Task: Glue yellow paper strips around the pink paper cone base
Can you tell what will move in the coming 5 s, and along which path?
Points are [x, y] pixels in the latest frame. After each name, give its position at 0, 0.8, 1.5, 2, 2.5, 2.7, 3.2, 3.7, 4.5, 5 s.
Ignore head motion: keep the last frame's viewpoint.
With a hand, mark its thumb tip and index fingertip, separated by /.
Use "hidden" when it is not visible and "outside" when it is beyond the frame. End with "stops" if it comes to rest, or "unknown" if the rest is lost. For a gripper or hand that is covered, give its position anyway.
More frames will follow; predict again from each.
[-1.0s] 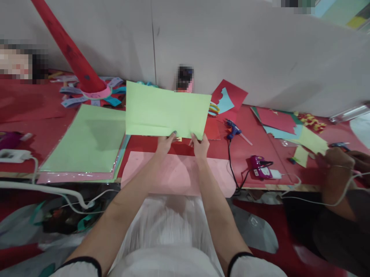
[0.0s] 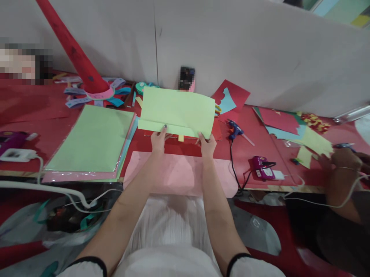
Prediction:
light green paper sheet: [177, 113] [179, 118] [180, 120] [181, 119] [183, 119] [182, 119] [181, 119] [193, 113] [201, 121] [208, 120]
left hand: [166, 125]/[165, 130] [155, 130]/[152, 128] [152, 130]/[148, 130] [152, 130]/[149, 129] [152, 130]/[151, 129] [151, 129]/[150, 130] [151, 128]/[148, 130] [162, 125]/[160, 127] [172, 136]/[172, 130] [174, 137]/[171, 136]
right hand: [200, 132]/[202, 135] [203, 135]/[204, 138] [208, 136]/[207, 138] [208, 135]/[208, 137] [208, 135]/[208, 137] [208, 136]/[208, 137] [209, 135]/[209, 136] [190, 134]/[188, 134] [179, 136]/[180, 139] [179, 136]/[181, 137]

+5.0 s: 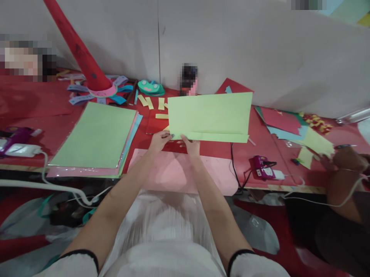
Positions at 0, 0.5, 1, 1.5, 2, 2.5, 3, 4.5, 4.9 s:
right hand: [181, 134]/[183, 135] [181, 134]/[182, 135] [181, 134]/[182, 135] [181, 134]/[182, 136] [178, 136]/[181, 144] [175, 138]/[174, 140] [174, 138]/[173, 141] [178, 136]/[172, 144] [174, 139]/[172, 141]

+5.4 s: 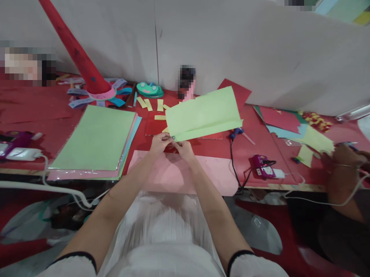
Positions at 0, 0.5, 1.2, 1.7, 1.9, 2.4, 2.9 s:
light green paper sheet: [202, 115] [204, 114] [201, 116] [191, 118] [189, 118] [192, 124] [188, 125]
left hand: [176, 138]/[172, 138] [174, 137]/[172, 136] [173, 135]/[171, 137] [174, 135]/[171, 137] [175, 136]/[171, 138] [176, 137]/[175, 130] [177, 138]/[174, 128]
right hand: [171, 141]/[174, 150] [175, 138]/[172, 143] [173, 139]/[171, 143] [177, 137]/[175, 142] [178, 136]/[177, 141] [181, 135]/[181, 137] [181, 136]/[182, 132]

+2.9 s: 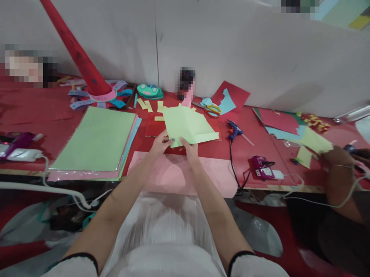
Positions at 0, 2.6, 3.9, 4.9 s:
left hand: [177, 139]/[174, 129] [176, 138]/[173, 143] [174, 136]/[170, 143] [174, 137]/[172, 138]
right hand: [180, 137]/[182, 133] [183, 136]/[184, 132] [205, 132]/[197, 132] [192, 134]/[194, 129]

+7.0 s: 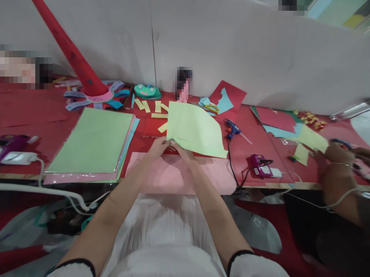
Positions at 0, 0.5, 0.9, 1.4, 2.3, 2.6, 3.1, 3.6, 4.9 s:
light green paper sheet: [194, 129] [194, 121] [188, 123] [184, 128] [188, 121] [192, 122] [188, 120] [184, 118] [173, 119]
left hand: [175, 138]/[173, 143] [165, 131]/[161, 140] [157, 129]/[156, 137] [158, 132]/[159, 136] [160, 127]/[158, 136] [163, 128]/[161, 127] [168, 134]/[167, 132] [167, 134]/[166, 131] [169, 135]/[173, 140]
right hand: [173, 141]/[174, 138] [200, 132]/[193, 132] [213, 134]/[204, 134] [216, 140]/[213, 135] [189, 136]/[187, 143] [192, 135]/[190, 139] [189, 137]/[188, 141] [192, 134]/[188, 142] [226, 137]/[233, 133]

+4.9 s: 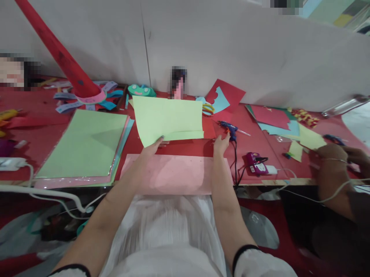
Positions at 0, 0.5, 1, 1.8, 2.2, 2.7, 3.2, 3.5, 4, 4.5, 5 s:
light green paper sheet: [168, 120] [169, 120] [170, 120] [180, 119] [179, 120] [169, 118] [171, 122] [172, 124] [170, 125] [170, 125] [174, 125]
left hand: [165, 136]/[169, 141] [165, 136]/[169, 141] [166, 136]/[168, 139] [154, 129]/[155, 129] [153, 129]/[154, 129] [163, 135]/[162, 132] [170, 141]/[170, 140] stops
right hand: [222, 136]/[229, 131] [221, 132]/[222, 129] [186, 134]/[181, 144] [202, 132]/[198, 139] [206, 133]/[200, 139] [192, 131]/[190, 139] [174, 140]/[179, 143] [173, 141]/[174, 141] stops

